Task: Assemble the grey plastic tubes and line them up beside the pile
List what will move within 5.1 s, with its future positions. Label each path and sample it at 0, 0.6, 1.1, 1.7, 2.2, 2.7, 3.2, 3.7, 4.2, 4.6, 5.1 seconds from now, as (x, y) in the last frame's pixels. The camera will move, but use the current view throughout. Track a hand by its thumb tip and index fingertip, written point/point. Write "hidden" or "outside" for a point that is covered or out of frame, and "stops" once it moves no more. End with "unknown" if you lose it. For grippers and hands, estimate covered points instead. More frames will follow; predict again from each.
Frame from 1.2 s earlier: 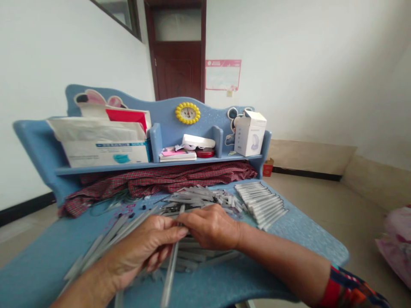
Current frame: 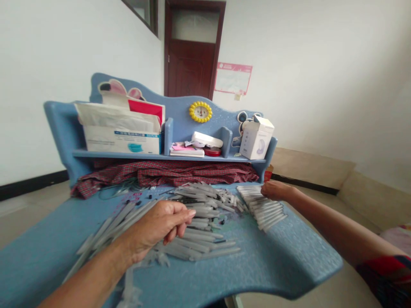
grey plastic tube: hidden hidden hidden hidden (172, 203) (166, 196) (170, 198) (161, 196) (158, 196) (157, 197) (161, 199)
left hand: (196, 215)/(188, 227) (196, 216)/(190, 228) (196, 219)/(186, 234) (187, 212)/(180, 225) (186, 208)/(181, 218) (177, 197)/(177, 202) (182, 199)/(180, 206) (173, 196)/(172, 202) (171, 195)/(169, 201) (171, 195)/(168, 201) (175, 198)/(172, 203)
right hand: (268, 193)/(267, 195) (269, 193)/(266, 198) (220, 229)/(219, 231) (203, 232)/(208, 234) (201, 217)/(206, 220) (210, 218)/(213, 221) (223, 232)/(223, 232) (231, 228)/(234, 233) (226, 223)/(232, 226) (224, 223)/(229, 226) (216, 227)/(223, 230)

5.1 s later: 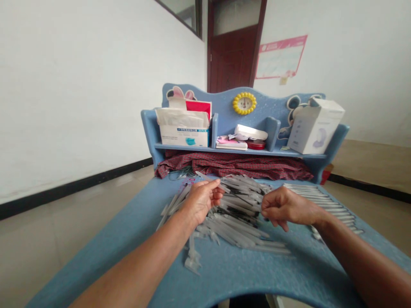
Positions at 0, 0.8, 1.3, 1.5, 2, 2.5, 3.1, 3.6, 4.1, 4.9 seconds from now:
grey plastic tube: (212, 181) (225, 185) (227, 187) stops
left hand: (223, 182)/(220, 186) (229, 184)/(232, 188) (231, 186)/(234, 190) (232, 187)/(234, 191) (237, 191)/(237, 195) (238, 192)/(237, 196) (236, 189)/(234, 194) stops
right hand: (262, 216)/(269, 220) (269, 211)/(271, 214) (273, 217)/(271, 222) (261, 211)/(264, 214) (248, 211)/(255, 210) (248, 211)/(254, 212) (247, 205)/(250, 206) (247, 202)/(249, 213) (247, 201)/(245, 215) (246, 201)/(248, 211)

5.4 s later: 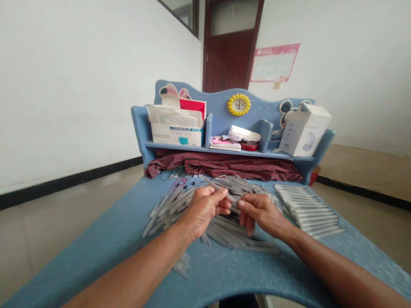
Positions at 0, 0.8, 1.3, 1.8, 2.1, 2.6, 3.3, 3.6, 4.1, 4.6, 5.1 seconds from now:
grey plastic tube: (222, 190) (220, 188) (221, 187) (224, 184) (217, 180) (209, 187) (215, 197) (218, 203) (225, 219) (226, 224) (227, 225)
left hand: (229, 191)/(227, 196) (231, 192)/(230, 196) (233, 192)/(233, 194) (223, 180)/(225, 181) (216, 174)/(220, 176) (217, 172)/(219, 176) (226, 182)/(227, 189) (232, 191)/(231, 198) (241, 208)/(238, 222) (244, 220)/(236, 234) (244, 219)/(236, 235)
right hand: (237, 204)/(240, 214) (239, 204)/(240, 214) (244, 201)/(244, 214) (244, 198)/(245, 209) (250, 191)/(248, 203) (265, 179)/(267, 185) (281, 206)/(276, 200) (284, 205)/(280, 206) (264, 207)/(264, 204) (259, 211)/(259, 210) (255, 211)/(255, 212)

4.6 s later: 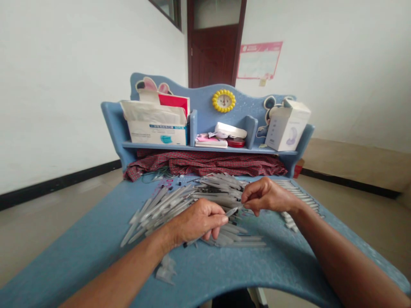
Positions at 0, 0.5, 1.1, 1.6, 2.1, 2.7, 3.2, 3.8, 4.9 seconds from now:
grey plastic tube: (211, 226) (212, 226) (210, 222) (213, 213) (219, 207) (222, 195) (239, 182) (277, 181) (277, 182)
left hand: (229, 220)/(222, 234) (229, 218)/(222, 236) (226, 213)/(217, 232) (224, 209)/(215, 226) (225, 207)/(218, 222) (222, 199)/(220, 211) (221, 193)/(218, 190) (222, 201)/(222, 200) (219, 202)/(219, 202)
right hand: (244, 209)/(245, 208) (240, 210)/(241, 210) (235, 203)/(236, 205) (231, 197)/(232, 201) (234, 195)/(232, 196) (237, 188)/(233, 185) (241, 180)/(241, 181) (283, 185)/(279, 187) (273, 196)/(269, 196)

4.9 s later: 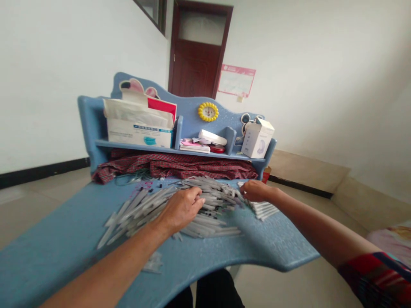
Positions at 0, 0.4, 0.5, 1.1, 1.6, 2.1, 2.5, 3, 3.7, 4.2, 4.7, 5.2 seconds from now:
grey plastic tube: hidden hidden hidden (204, 191) (210, 191) (198, 186) (195, 183) (190, 183) (180, 184) (176, 184) (176, 181) (190, 184)
left hand: (204, 200)/(204, 200) (203, 199)/(202, 198) (203, 199)/(203, 198) (207, 203)/(207, 205) (214, 198)/(217, 200) (205, 190)/(207, 190) (202, 190)/(203, 187) (196, 188)/(197, 188) (186, 185)/(186, 186) (184, 184)/(183, 185) (184, 183)/(182, 183) (193, 185)/(194, 185)
right hand: (247, 195)/(244, 196) (237, 204)/(238, 202) (236, 205)/(238, 203) (251, 203)/(249, 204) (231, 201)/(232, 206) (215, 202)/(219, 208) (230, 210)/(229, 213) (228, 213)/(226, 218) (231, 207)/(234, 211) (231, 207)/(233, 211) (229, 203)/(230, 207) (202, 191)/(210, 194)

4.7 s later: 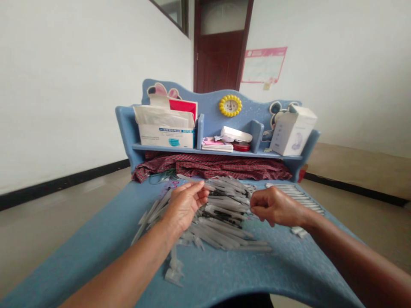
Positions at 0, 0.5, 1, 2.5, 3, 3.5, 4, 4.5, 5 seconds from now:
grey plastic tube: (196, 182) (210, 187) (209, 185) (207, 187) stops
left hand: (205, 185)/(203, 185) (214, 187)/(215, 188) (212, 184)/(215, 186) (217, 190)/(216, 192) (215, 188)/(215, 191) (216, 188)/(215, 191) (217, 190)/(217, 191) (213, 189)/(212, 191) (213, 189)/(213, 191)
right hand: (255, 211)/(257, 217) (223, 196)/(232, 200) (278, 220)/(275, 218) (225, 205)/(225, 201) (223, 204)/(220, 197) (222, 206)/(219, 195) (224, 200)/(221, 192) (222, 204)/(227, 207) (221, 203)/(225, 204)

